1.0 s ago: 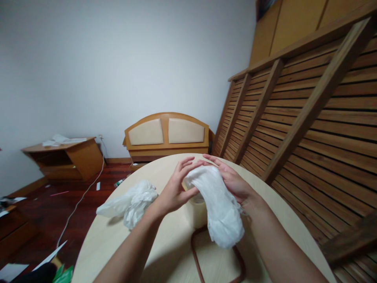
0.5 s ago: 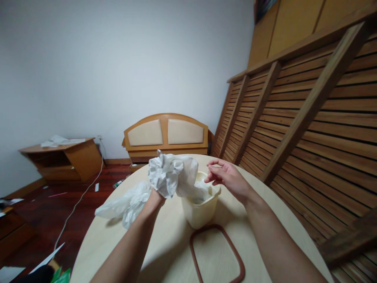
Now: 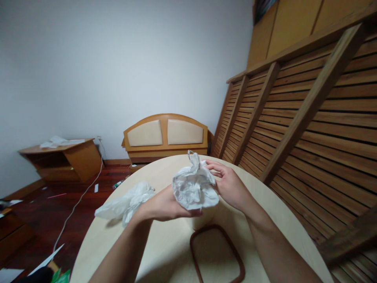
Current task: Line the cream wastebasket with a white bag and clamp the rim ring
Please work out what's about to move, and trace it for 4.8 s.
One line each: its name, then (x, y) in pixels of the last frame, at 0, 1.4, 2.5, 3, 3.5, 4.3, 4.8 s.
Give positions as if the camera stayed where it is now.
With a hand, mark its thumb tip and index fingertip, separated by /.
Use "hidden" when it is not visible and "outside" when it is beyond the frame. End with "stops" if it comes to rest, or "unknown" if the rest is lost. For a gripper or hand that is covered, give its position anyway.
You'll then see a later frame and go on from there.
white plastic bag: (195, 186) (203, 188) (198, 201) (196, 202) (195, 213) (196, 213) (195, 210)
cream wastebasket: (199, 219) (199, 219) (201, 209) (197, 205) (193, 202) (190, 203) (190, 202)
right hand: (200, 175)/(198, 175) (230, 172)/(229, 169) (205, 227)/(207, 188) (195, 225)/(200, 193) (196, 216)/(197, 195) (210, 197)/(209, 201) (209, 204)/(209, 189)

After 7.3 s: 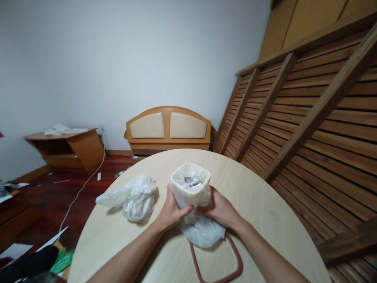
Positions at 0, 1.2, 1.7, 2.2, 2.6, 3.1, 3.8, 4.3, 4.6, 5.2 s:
white plastic bag: (196, 208) (199, 211) (199, 210) (199, 199) (196, 193) (199, 193) (195, 195) (205, 203) (206, 205) (210, 204)
cream wastebasket: (191, 191) (196, 193) (196, 191) (196, 187) (196, 184) (196, 184) (195, 188) (205, 200) (207, 201) (209, 200)
brown rim ring: (216, 254) (216, 254) (216, 254) (216, 254) (216, 254) (215, 253) (229, 243) (229, 175) (225, 173) (228, 176)
left hand: (192, 206)/(179, 180) (188, 200)/(186, 184) (188, 201)/(189, 195) (189, 208)/(176, 180) (181, 199)/(171, 178) (181, 196)/(176, 177) (181, 192)/(186, 188) (186, 208)/(195, 207) (189, 211)/(198, 210) (189, 209)/(198, 209)
right hand: (198, 210)/(200, 187) (201, 202)/(204, 176) (200, 204)/(202, 183) (217, 202)/(218, 203) (215, 198)/(213, 187) (218, 226)/(219, 223) (217, 197)/(218, 197) (228, 153)/(226, 151) (232, 155)/(231, 153) (234, 155)/(232, 153)

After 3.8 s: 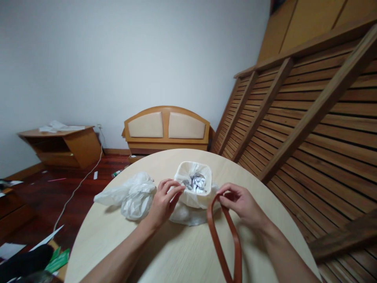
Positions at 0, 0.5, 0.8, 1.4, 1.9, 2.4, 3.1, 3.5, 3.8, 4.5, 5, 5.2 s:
white plastic bag: (194, 194) (203, 202) (204, 204) (207, 203) (204, 212) (200, 224) (200, 218) stops
cream wastebasket: (193, 187) (203, 199) (205, 200) (207, 199) (205, 202) (201, 207) stops
brown rim ring: (226, 240) (227, 175) (223, 173) (226, 175) (232, 192) (205, 197) (193, 181) (195, 184) (196, 185) (201, 188) stops
left hand: (180, 191)/(185, 187) (185, 206)/(193, 206) (187, 209)/(197, 209) (187, 207)/(197, 208) (185, 205)/(194, 204) (186, 205)/(187, 190) (174, 191)/(176, 188) (175, 192)/(180, 189) (176, 192)/(181, 185) (178, 197)/(186, 192) stops
right hand: (215, 196)/(216, 196) (226, 154)/(224, 151) (230, 155)/(229, 153) (231, 156)/(230, 154) (217, 171)/(206, 169) (188, 189)/(179, 184) (212, 175)/(208, 180) unknown

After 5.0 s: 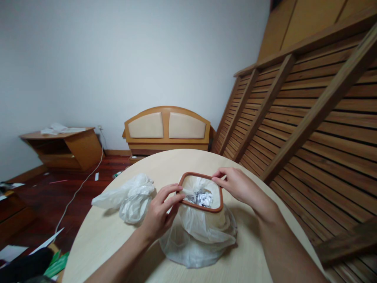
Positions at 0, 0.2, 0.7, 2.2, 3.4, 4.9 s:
white plastic bag: (199, 225) (199, 225) (199, 225) (198, 230) (155, 167) (151, 165)
cream wastebasket: (201, 209) (201, 209) (201, 209) (200, 214) (151, 160) (148, 159)
brown rim ring: (200, 192) (200, 191) (200, 191) (199, 191) (146, 150) (146, 149)
left hand: (175, 202)/(185, 198) (175, 202)/(185, 197) (176, 204)/(186, 198) (179, 206)/(186, 203) (151, 159)/(147, 152) (191, 197)/(191, 186)
right hand: (214, 178)/(212, 181) (213, 177)/(210, 179) (211, 176)/(207, 178) (186, 214)/(187, 175) (213, 198)/(210, 192) (199, 194)/(199, 186)

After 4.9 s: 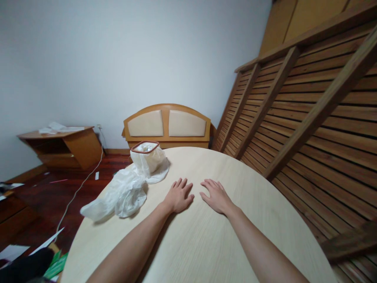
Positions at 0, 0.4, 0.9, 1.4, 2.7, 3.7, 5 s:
white plastic bag: (150, 164) (150, 164) (150, 164) (150, 164) (159, 166) (188, 179) (199, 215)
cream wastebasket: (148, 158) (148, 158) (148, 158) (148, 158) (149, 160) (186, 168) (201, 200)
brown rim ring: (145, 147) (145, 147) (145, 147) (145, 147) (146, 147) (184, 156) (201, 181)
right hand: (201, 193)/(201, 184) (200, 192)/(200, 182) (200, 192)/(200, 182) (200, 192)/(200, 182) (201, 193)/(201, 183) (206, 185)/(203, 183) (205, 164)/(203, 168)

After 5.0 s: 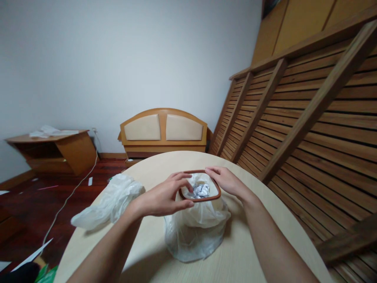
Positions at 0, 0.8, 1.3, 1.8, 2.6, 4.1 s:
left hand: (194, 205)/(194, 193) (197, 214)/(193, 172) (200, 214)/(197, 173) (200, 213)/(198, 174) (200, 211)/(199, 172) (196, 213)/(192, 167)
right hand: (204, 169)/(201, 173) (207, 214)/(200, 171) (205, 214)/(199, 170) (205, 212)/(195, 171) (205, 210)/(197, 169) (202, 207)/(196, 172)

